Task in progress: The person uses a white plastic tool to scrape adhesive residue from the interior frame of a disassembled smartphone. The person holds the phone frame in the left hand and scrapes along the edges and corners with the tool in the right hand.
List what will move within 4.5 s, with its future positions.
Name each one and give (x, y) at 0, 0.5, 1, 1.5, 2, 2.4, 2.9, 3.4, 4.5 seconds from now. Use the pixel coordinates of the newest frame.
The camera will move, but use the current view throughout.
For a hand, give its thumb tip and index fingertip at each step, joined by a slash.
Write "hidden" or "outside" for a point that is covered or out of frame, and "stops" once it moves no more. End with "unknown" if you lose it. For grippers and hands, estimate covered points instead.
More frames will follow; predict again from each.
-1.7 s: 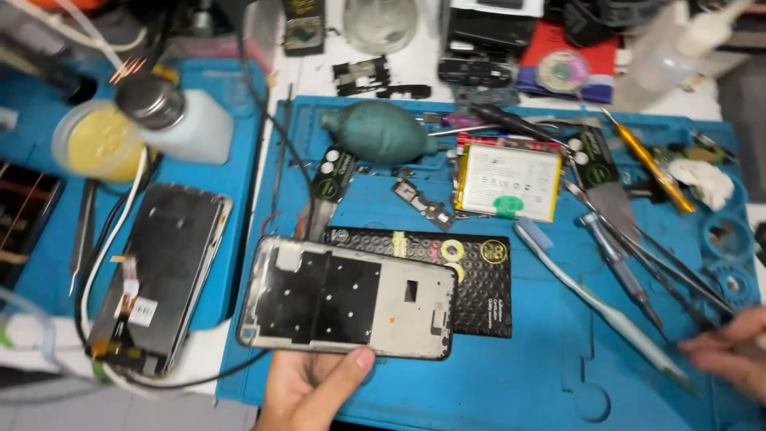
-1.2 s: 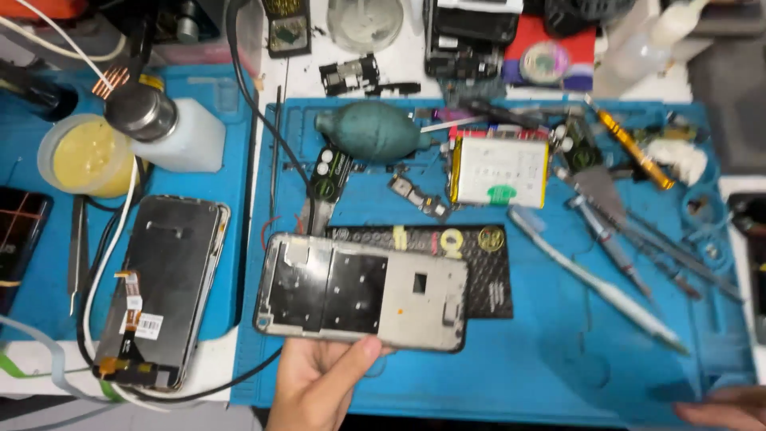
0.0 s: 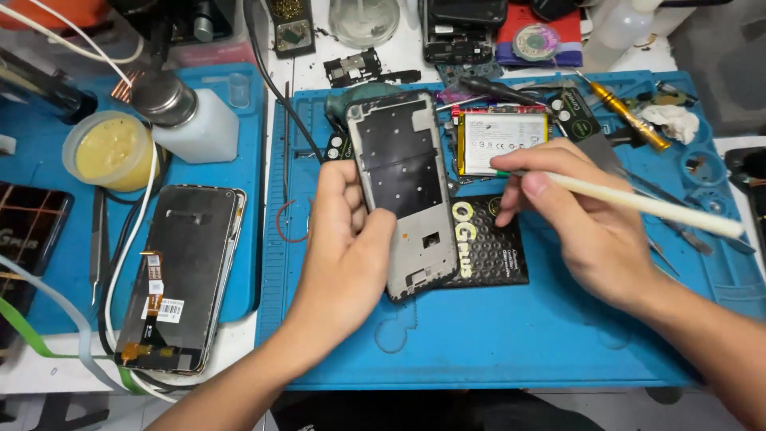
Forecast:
black and silver smartphone frame: (402, 195) (400, 190) (395, 192) (377, 228) (370, 232) (371, 231) (375, 229) (375, 235) (357, 204)
white pen-shaped scraping tool: (616, 199) (560, 236) (553, 243) (542, 206) (523, 231) (521, 238) (520, 244) (518, 269) (499, 244)
left hand: (383, 214)/(384, 184) (398, 212)/(381, 186) (395, 210)/(376, 184) (383, 233)/(359, 221) (380, 247)/(353, 226) (380, 247)/(351, 229) (377, 227)/(357, 226) (377, 242)/(345, 240) (360, 215)/(330, 219)
right hand: (526, 178)/(494, 168) (469, 231)/(454, 222) (461, 247)/(463, 241) (454, 216)/(453, 210) (438, 227)/(437, 219) (435, 230)/(434, 225) (432, 229)/(433, 227) (428, 251)/(435, 251) (418, 231)/(420, 226)

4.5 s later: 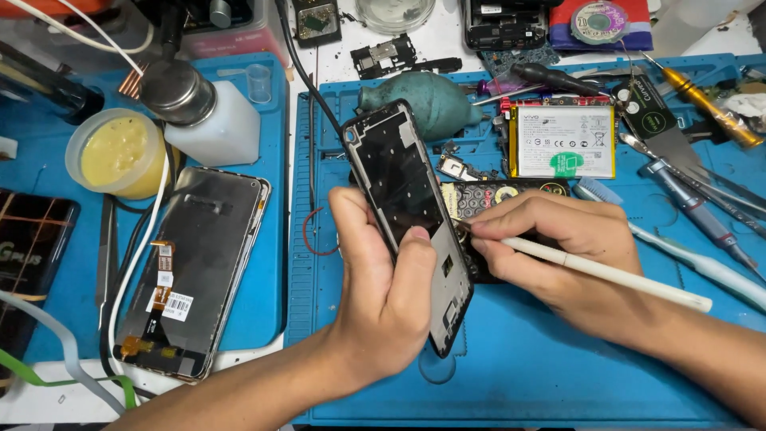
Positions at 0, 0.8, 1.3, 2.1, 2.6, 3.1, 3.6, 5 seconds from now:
black and silver smartphone frame: (412, 218) (410, 218) (406, 218) (382, 205) (397, 217) (379, 200) (380, 199) (396, 247)
white pen-shaped scraping tool: (584, 266) (607, 288) (608, 287) (597, 263) (642, 291) (603, 283) (591, 300) (588, 292)
left hand: (414, 231)/(380, 236) (410, 232)/(380, 236) (408, 232)/(378, 237) (408, 224)/(343, 153) (431, 250)/(382, 183) (412, 223)/(355, 155) (417, 227)/(358, 157) (442, 266)/(451, 215)
right hand: (478, 247)/(480, 242) (486, 270)/(499, 276) (489, 274)/(502, 281) (511, 241)/(498, 211) (553, 259)/(503, 235) (522, 270)/(516, 273) (514, 279)/(514, 276) (514, 282)/(511, 268)

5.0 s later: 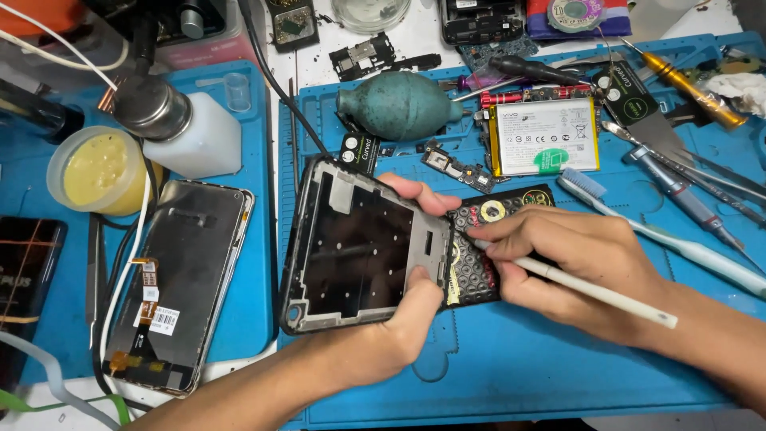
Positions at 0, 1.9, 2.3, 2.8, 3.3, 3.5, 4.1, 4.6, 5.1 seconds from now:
black and silver smartphone frame: (377, 248) (377, 241) (379, 240) (376, 242) (390, 239) (387, 233) (385, 235) (381, 234) (377, 234)
white pen-shaped scraping tool: (571, 281) (572, 271) (570, 258) (568, 252) (551, 205) (534, 222) (527, 218) (529, 228) (539, 236)
left hand: (424, 264)/(430, 214) (437, 284)/(444, 270) (441, 287)/(437, 288) (430, 269)/(444, 236) (450, 271)/(439, 196) (448, 269)/(431, 185) (447, 268)/(429, 189) (446, 268)/(425, 187) (442, 262)/(422, 186)
right hand: (498, 276)/(496, 261) (496, 269)/(495, 263) (496, 258)/(498, 251) (493, 256)/(493, 248) (487, 235)/(496, 220) (481, 247)/(476, 233) (478, 248)/(472, 240) (482, 248)/(473, 246) (489, 253)/(482, 249)

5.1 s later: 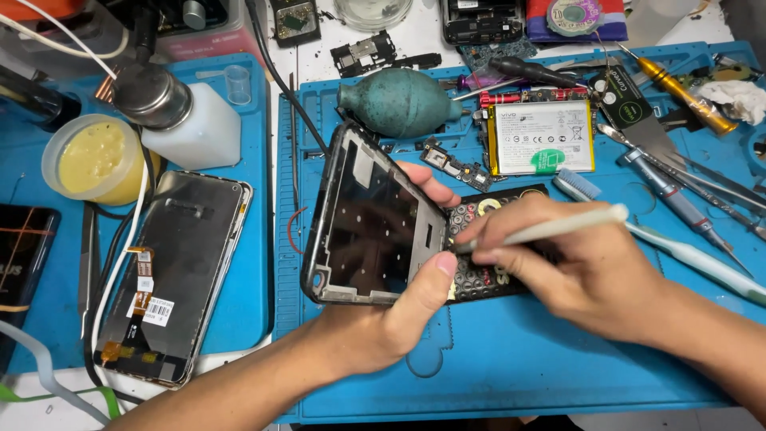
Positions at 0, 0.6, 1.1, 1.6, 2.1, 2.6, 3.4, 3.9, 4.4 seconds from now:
black and silver smartphone frame: (382, 225) (370, 225) (375, 235) (375, 245) (370, 245) (365, 244) (363, 243) (366, 245) (373, 256)
white pen-shaped scraping tool: (540, 231) (577, 258) (582, 267) (575, 271) (575, 273) (575, 267) (569, 285) (566, 295) (568, 284)
left hand: (445, 253)/(426, 178) (433, 233)/(449, 207) (437, 243)/(444, 204) (434, 226)/(418, 173) (427, 221)/(412, 172) (422, 220)/(406, 173) (423, 219)/(405, 174) (422, 219)/(403, 177) (435, 236)/(406, 188)
right hand: (490, 247)/(483, 244) (493, 253)/(486, 244) (493, 251)/(483, 246) (494, 247)/(483, 236) (496, 254)/(482, 248) (491, 251)/(480, 242) (488, 266)/(478, 255) (485, 277)/(474, 268) (487, 263)/(473, 256)

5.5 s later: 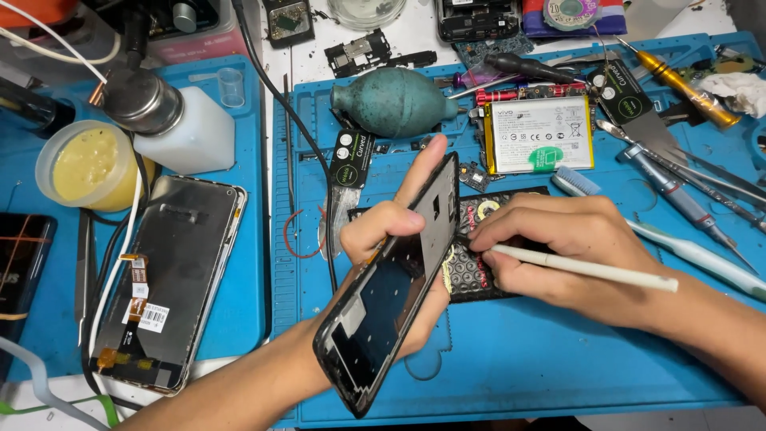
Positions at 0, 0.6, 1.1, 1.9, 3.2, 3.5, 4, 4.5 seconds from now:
black and silver smartphone frame: (400, 275) (386, 270) (404, 287) (399, 283) (400, 290) (398, 289) (398, 290) (374, 260)
white pen-shaped scraping tool: (571, 265) (635, 231) (602, 225) (599, 234) (612, 224) (601, 236) (598, 240) (636, 236)
left hand: (445, 263)/(416, 234) (443, 254)/(397, 211) (478, 280)/(431, 226) (472, 311)/(425, 218) (469, 312)/(437, 218) (465, 308)/(432, 217) (466, 311)/(433, 218) (430, 269)/(414, 178)
right hand: (488, 257)/(476, 253) (532, 202)/(518, 200) (501, 231)/(506, 208) (507, 223)/(516, 215) (503, 227)/(547, 198) (520, 208)/(539, 207) (522, 211)/(538, 208) (534, 223)/(528, 219)

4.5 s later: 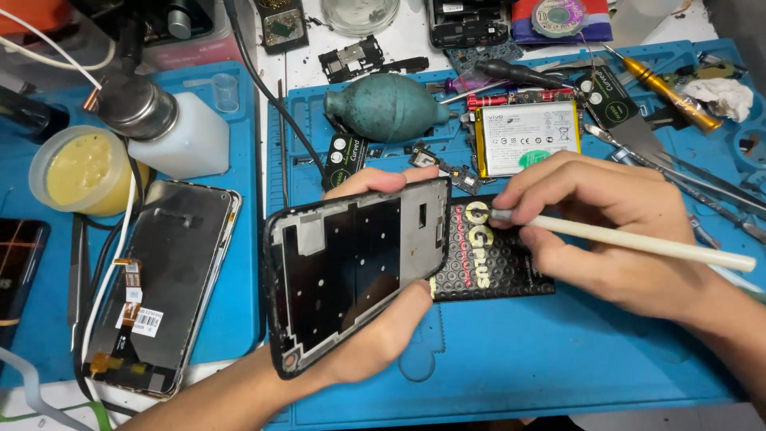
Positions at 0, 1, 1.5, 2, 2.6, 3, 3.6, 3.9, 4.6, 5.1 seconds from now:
white pen-shaped scraping tool: (620, 238) (584, 245) (580, 258) (582, 257) (573, 286) (577, 269) (565, 275) (556, 291) (560, 290) (557, 304)
left hand: (420, 272)/(402, 182) (415, 274)/(408, 192) (415, 275)/(407, 196) (415, 275)/(407, 196) (415, 278)/(407, 200) (414, 278)/(406, 202) (415, 275)/(404, 199) (415, 274)/(403, 201) (419, 265)/(395, 189) (413, 261)/(391, 188)
right hand: (522, 226)/(516, 222) (504, 229)/(502, 230) (504, 238)/(499, 244) (502, 238)/(499, 247) (498, 261)/(495, 268) (500, 252)/(500, 262) (501, 244)/(493, 248) (495, 256)/(487, 260) (492, 263)/(490, 269) (493, 281)/(483, 281)

